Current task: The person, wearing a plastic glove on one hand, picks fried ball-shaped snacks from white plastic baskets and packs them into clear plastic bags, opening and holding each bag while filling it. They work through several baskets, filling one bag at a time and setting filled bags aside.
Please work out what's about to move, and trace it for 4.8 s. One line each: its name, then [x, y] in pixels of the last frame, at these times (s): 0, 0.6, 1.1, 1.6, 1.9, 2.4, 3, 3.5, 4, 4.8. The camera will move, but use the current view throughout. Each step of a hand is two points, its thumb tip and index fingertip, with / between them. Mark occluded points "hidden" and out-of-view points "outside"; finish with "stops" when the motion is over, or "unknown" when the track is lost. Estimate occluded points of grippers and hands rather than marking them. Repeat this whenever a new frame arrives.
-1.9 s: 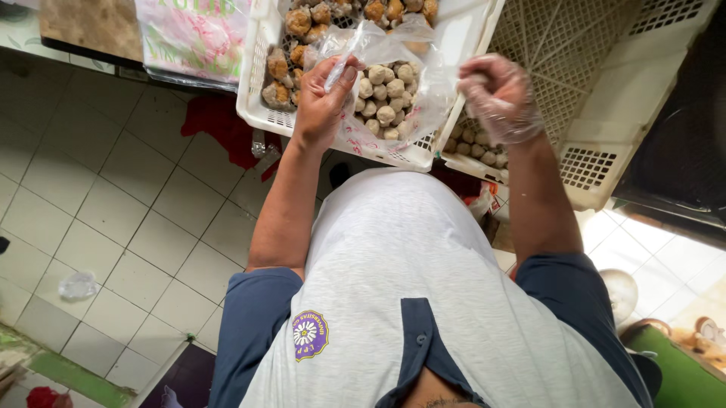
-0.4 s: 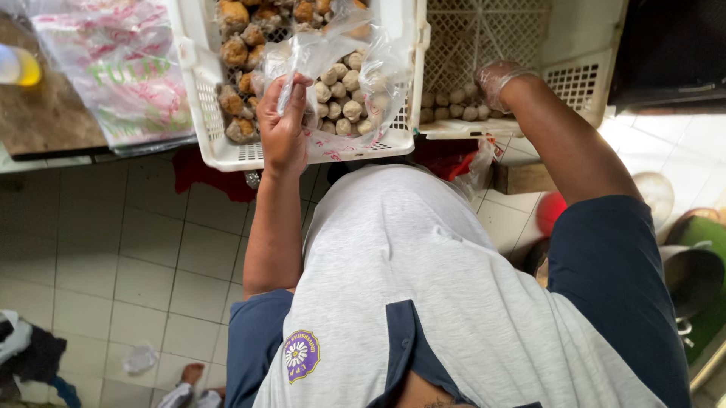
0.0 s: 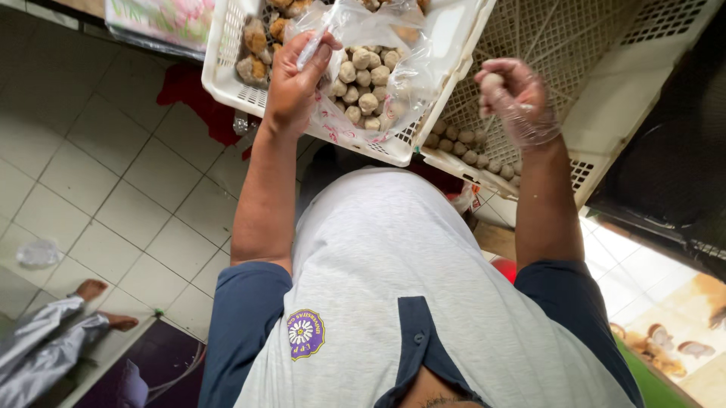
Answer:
left hand: [326, 49]/[336, 49] [327, 59]/[335, 54] [331, 56]/[342, 50] [322, 56]/[332, 46] [331, 46]/[343, 44] [323, 49]/[332, 43] [336, 44]/[348, 39] [332, 50]/[346, 47] [342, 44]/[354, 40] [334, 46]/[346, 41]
right hand: [485, 86]/[485, 71] [475, 144]/[478, 124] [454, 124]/[461, 81] [474, 154]/[461, 132] [470, 119]/[473, 97] [462, 130]/[462, 116] [453, 102]/[451, 88] [454, 129]/[454, 111] [477, 115]/[482, 107] [438, 123]/[433, 103]

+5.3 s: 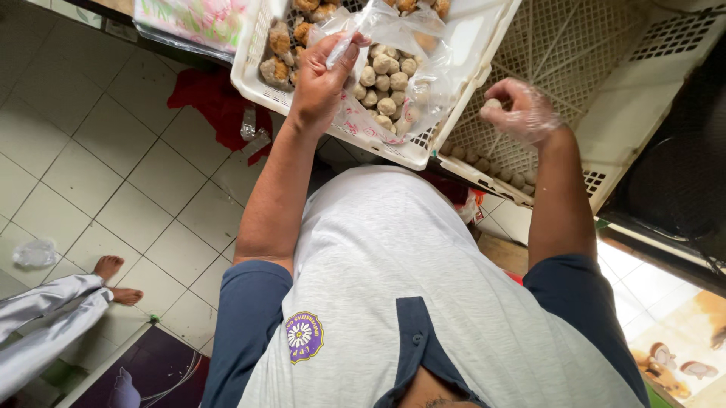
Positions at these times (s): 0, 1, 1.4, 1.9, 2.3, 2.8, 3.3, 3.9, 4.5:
left hand: [356, 47]/[369, 44] [340, 56]/[351, 50] [355, 51]/[368, 49] [357, 52]/[369, 46] [342, 53]/[353, 47] [340, 57]/[349, 48] [345, 59]/[359, 55] [347, 59]/[360, 51] [346, 66]/[354, 51]
right hand: [486, 114]/[489, 103] [436, 151]/[421, 139] [487, 124]/[489, 116] [513, 93]/[518, 81] [435, 77]/[431, 64] [456, 152]/[452, 131] [441, 96]/[441, 72] [472, 147]/[461, 133] [494, 139]/[493, 124]

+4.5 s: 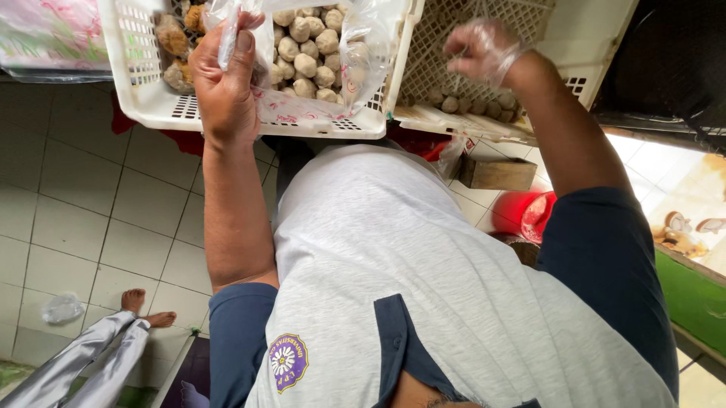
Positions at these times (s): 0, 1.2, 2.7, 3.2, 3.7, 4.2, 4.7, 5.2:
clear plastic bag of grey meatballs: [311, 54] [309, 48] [306, 55] [301, 43] stops
left hand: [247, 39]/[250, 18] [251, 38]/[255, 13] [240, 42]/[245, 28] [246, 26]/[255, 6] [233, 34]/[243, 23] [240, 29]/[249, 10] [230, 37]/[241, 24] [234, 28]/[243, 14]
right hand: [451, 65]/[446, 48] [438, 48]/[441, 40] [490, 119]/[488, 107] [433, 62]/[426, 51] [504, 79]/[507, 56] [458, 45]/[454, 41] [490, 79]/[493, 66] [486, 127]/[484, 98]

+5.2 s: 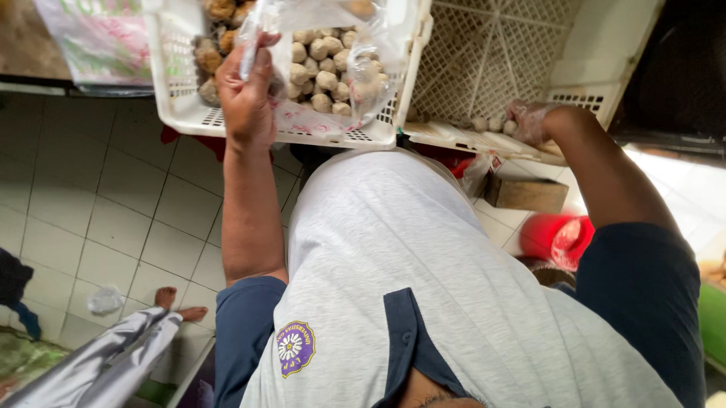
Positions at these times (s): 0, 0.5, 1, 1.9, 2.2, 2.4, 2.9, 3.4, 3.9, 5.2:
grey meatball: hidden hidden hidden [504, 121] [502, 125] [501, 106] hidden hidden hidden hidden
left hand: [266, 54]/[274, 42] [272, 43]/[282, 27] [274, 51]/[286, 35] [271, 56]/[277, 42] [265, 55]/[271, 42] [269, 51]/[280, 38] [272, 44]/[281, 28] [271, 53]/[278, 37] [261, 71]/[266, 55] [309, 55]/[327, 43]
right hand: [508, 145]/[507, 117] [430, 64]/[428, 41] [503, 137]/[504, 122] [495, 85]/[503, 78] [493, 135]/[496, 122] [492, 113]/[496, 105] [357, 81]/[350, 54] [439, 25]/[440, 11] [483, 133]/[488, 116] [435, 91]/[435, 77]

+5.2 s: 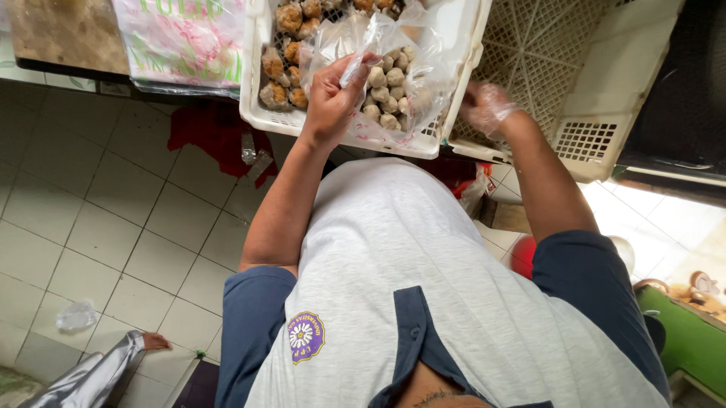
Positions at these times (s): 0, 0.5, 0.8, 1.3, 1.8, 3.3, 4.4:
clear plastic bag of grey meatballs: [383, 84] [366, 81] [366, 82] [364, 83] [337, 74] [578, 62] [539, 77]
left hand: [367, 71]/[381, 62] [376, 62]/[387, 54] [378, 63]/[387, 56] [353, 53]/[353, 36] [403, 87]/[404, 79] [320, 112]/[312, 119] [300, 116]/[294, 121]
right hand: [455, 113]/[455, 102] [457, 102]/[454, 96] [412, 77]/[417, 37] [411, 104]/[419, 97] [403, 81]/[398, 36] outside [595, 142]/[622, 109]

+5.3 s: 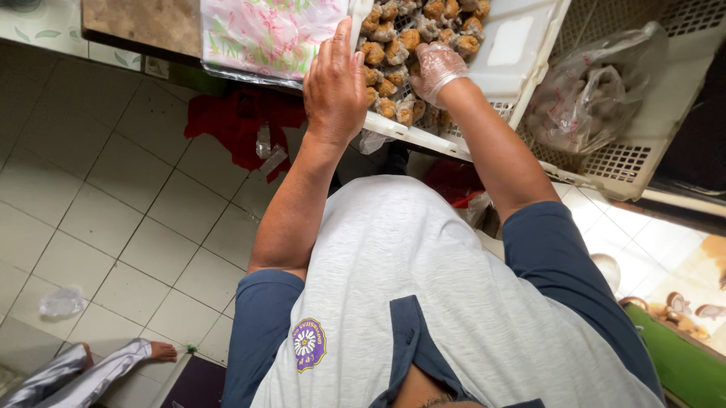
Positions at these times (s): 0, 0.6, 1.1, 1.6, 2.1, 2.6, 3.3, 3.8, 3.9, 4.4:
empty clear plastic bag with red print: hidden hidden hidden hidden hidden hidden [323, 168] [259, 172] [238, 187] [225, 188]
left hand: [356, 55]/[342, 18] [297, 30]/[299, 17] [301, 14]/outside [284, 40]/[288, 28] [317, 64]/[300, 46] [344, 123]/[332, 134] [296, 201]/[312, 178] [251, 247]/[256, 235] [242, 257]/[249, 246] [200, 263]/[208, 253]
right hand: [413, 80]/[419, 62] [462, 104]/[471, 93] [467, 95]/[475, 81] [473, 92]/[481, 79] [475, 90]/[482, 80] [476, 96]/[481, 86] [468, 104]/[473, 94] [465, 101]/[471, 91] [464, 97]/[471, 84] [260, 109]/[229, 52]

